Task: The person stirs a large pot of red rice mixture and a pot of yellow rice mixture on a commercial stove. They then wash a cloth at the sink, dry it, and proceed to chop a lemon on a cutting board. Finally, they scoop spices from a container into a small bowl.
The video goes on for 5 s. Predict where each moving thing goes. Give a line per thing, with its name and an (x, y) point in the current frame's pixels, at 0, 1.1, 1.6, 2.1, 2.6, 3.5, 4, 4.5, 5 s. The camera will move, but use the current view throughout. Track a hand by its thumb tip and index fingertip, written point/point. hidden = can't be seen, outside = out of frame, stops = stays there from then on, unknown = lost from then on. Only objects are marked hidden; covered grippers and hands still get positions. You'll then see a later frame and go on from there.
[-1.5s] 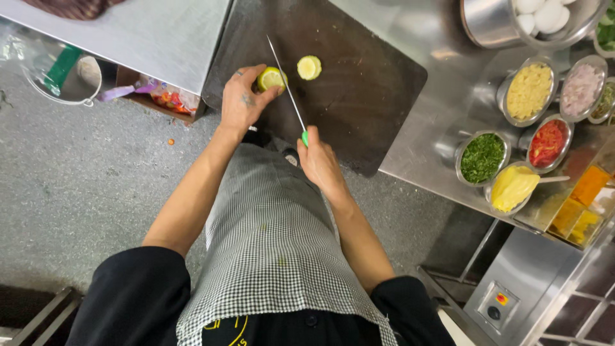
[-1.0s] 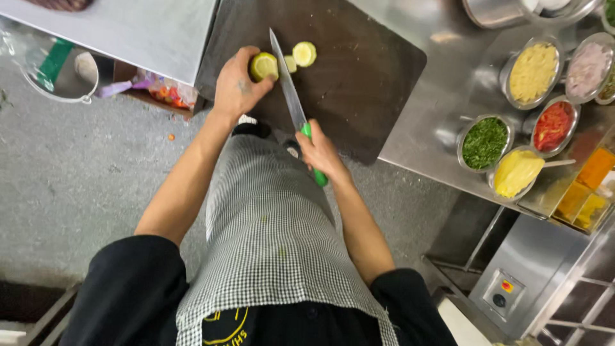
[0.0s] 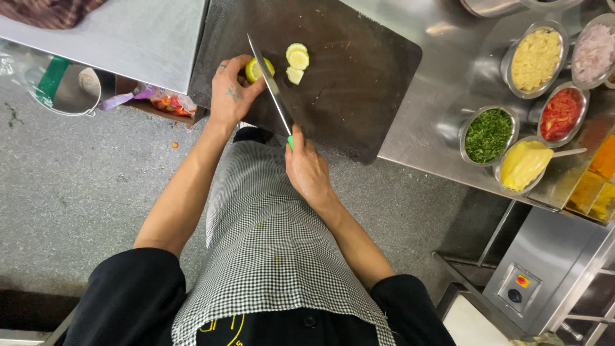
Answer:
green-handled knife: (279, 106) (289, 106) (300, 125) (281, 110) (279, 98) (292, 109) (303, 136) (288, 109) (289, 108)
left hand: (265, 80)/(252, 58) (268, 82)/(252, 61) (265, 84)/(260, 51) (266, 81)/(255, 59) (268, 79)/(257, 58) (273, 81)/(259, 60) (270, 86)/(269, 57) (272, 83)/(262, 62) (273, 84)/(261, 67)
right hand: (287, 145)/(296, 127) (287, 133)/(297, 118) (301, 151)/(305, 137) (289, 149)/(299, 126) (288, 138)/(297, 117) (291, 134)/(300, 119) (304, 156)/(307, 146) (300, 148)/(309, 127) (299, 141)/(307, 121)

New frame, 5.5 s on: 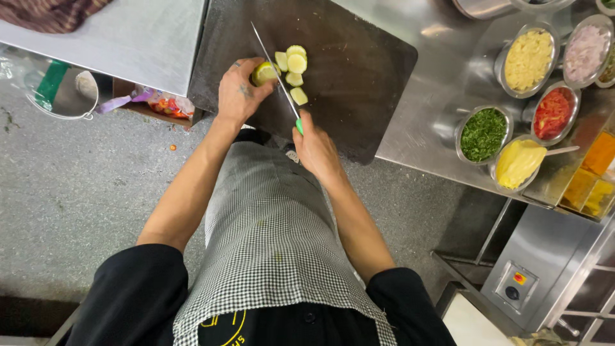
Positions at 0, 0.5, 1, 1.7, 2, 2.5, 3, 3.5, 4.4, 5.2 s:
green-handled knife: (285, 92) (291, 105) (303, 117) (286, 119) (287, 118) (284, 99) (292, 102) (290, 105) (293, 115) (289, 104)
lemon: (264, 74) (265, 74) (267, 81) (266, 84) (267, 84) (267, 80) (270, 81) (270, 81) (269, 86) (267, 86)
left hand: (272, 81)/(263, 62) (273, 81)/(262, 60) (275, 93)/(266, 63) (273, 94)/(263, 71) stops
right hand: (296, 130)/(304, 112) (289, 129)/(298, 113) (304, 150)/(312, 132) (296, 160)/(304, 137) (296, 154)/(304, 131) (300, 142)/(307, 119) (299, 135)/(306, 114) (291, 135)/(298, 120) (307, 152)/(313, 130) (301, 137)/(307, 115)

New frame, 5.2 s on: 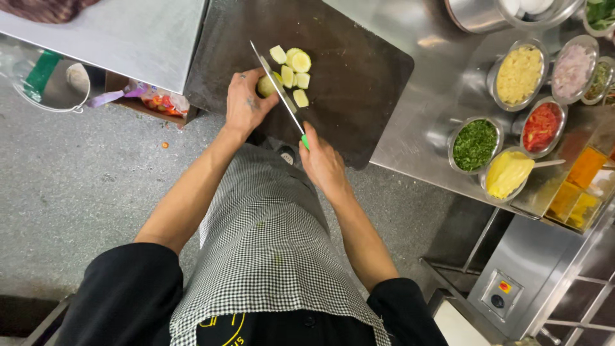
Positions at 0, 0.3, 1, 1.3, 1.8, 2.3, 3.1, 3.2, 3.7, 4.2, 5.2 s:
green-handled knife: (288, 105) (290, 105) (296, 123) (299, 134) (292, 115) (291, 115) (294, 124) (292, 120) (306, 148) (302, 133) (274, 100)
lemon: (267, 86) (267, 84) (270, 84) (267, 85) (266, 85) (265, 86) (267, 85) (266, 85) (254, 77) stops
left hand: (277, 94)/(266, 72) (277, 92)/(265, 72) (278, 92)/(268, 72) (271, 99)/(272, 72) (275, 93)/(265, 73) (274, 94)/(265, 75) (275, 91)/(265, 75) (274, 91)/(264, 74) (244, 65)/(257, 66) (250, 80)/(258, 65) (258, 87)/(252, 63)
right hand: (299, 139)/(306, 117) (301, 139)/(307, 118) (295, 144)/(303, 128) (298, 153)/(305, 137) (303, 153)/(311, 132) (305, 149)/(312, 128) (295, 150)/(301, 135) (293, 151)/(298, 139) (310, 173)/(312, 160) (302, 165)/(308, 153) (277, 137)/(288, 124)

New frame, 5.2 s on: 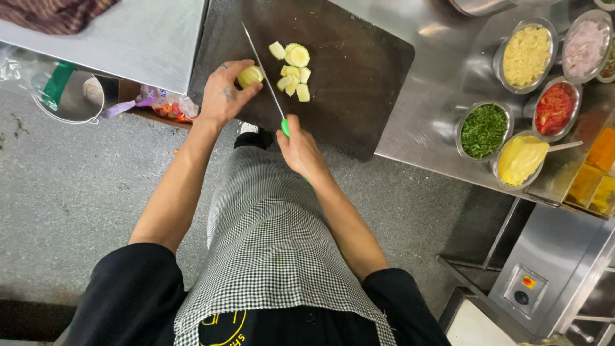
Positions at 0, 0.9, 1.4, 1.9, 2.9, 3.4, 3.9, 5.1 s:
green-handled knife: (275, 98) (297, 149) (290, 124) (276, 111) (282, 114) (273, 124) (264, 109) (316, 133)
lemon: (250, 77) (245, 76) (250, 78) (251, 71) (246, 90) (249, 90) (250, 94) (274, 114)
left hand: (259, 86)/(252, 63) (251, 89)/(238, 59) (251, 80)/(243, 60) (249, 66)/(246, 58) (242, 104)/(240, 74) (247, 102)/(239, 80) (245, 104)/(237, 82) (269, 122)/(270, 107)
right hand: (280, 135)/(290, 122) (302, 175)/(305, 168) (291, 156)/(301, 144) (282, 146)/(293, 133) (286, 139)/(295, 132) (284, 156)/(293, 144) (274, 142)/(285, 136) (316, 163)/(319, 156)

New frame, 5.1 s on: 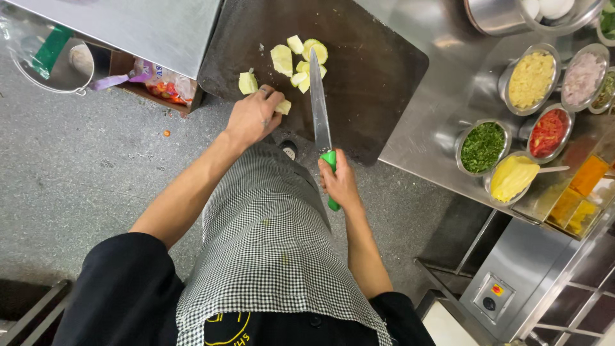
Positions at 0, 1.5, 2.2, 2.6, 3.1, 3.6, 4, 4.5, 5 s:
green-handled knife: (323, 131) (275, 133) (278, 107) (286, 120) (280, 124) (264, 100) (303, 90) (288, 120) (298, 96)
lemon: (282, 107) (271, 81) hidden hidden hidden hidden hidden hidden hidden
peeled lemon half: (282, 60) (231, 42) (257, 72) (250, 77) (251, 82) (248, 81) (267, 78) (260, 75) (270, 72)
left hand: (277, 115)/(280, 99) (228, 41)/(227, 28) (255, 69)/(250, 63) (248, 79)/(241, 67) (252, 79)/(246, 72) (249, 84)/(244, 75) (259, 85)/(269, 65) (267, 80)/(263, 70) (275, 71)/(269, 63)
right hand: (320, 161)/(323, 154) (284, 160)/(291, 150) (281, 136)/(292, 130) (294, 153)/(303, 145) (285, 153)/(295, 144) (267, 124)/(279, 120) (301, 121)/(307, 115) (289, 151)/(301, 141) (295, 126)/(305, 121)

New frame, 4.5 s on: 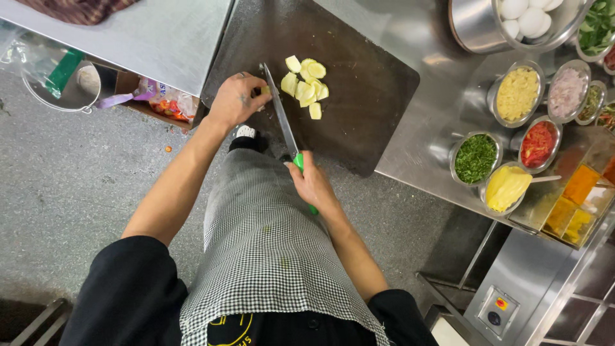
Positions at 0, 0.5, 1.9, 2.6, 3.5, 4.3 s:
green-handled knife: (288, 135) (297, 112) (285, 124) (284, 110) (293, 129) (285, 134)
peeled lemon half: (261, 92) (271, 90) (253, 88) (262, 86) (240, 72) (253, 92)
left hand: (268, 97)/(264, 88) (276, 88)/(270, 82) (252, 92)/(246, 81) (267, 98)/(263, 94) (238, 77)/(242, 64) (253, 97)/(250, 84)
right hand: (290, 164)/(301, 154) (295, 140)/(304, 135) (290, 151)/(298, 144) (289, 141)/(298, 134) (295, 154)/(299, 152) (288, 160)/(297, 150)

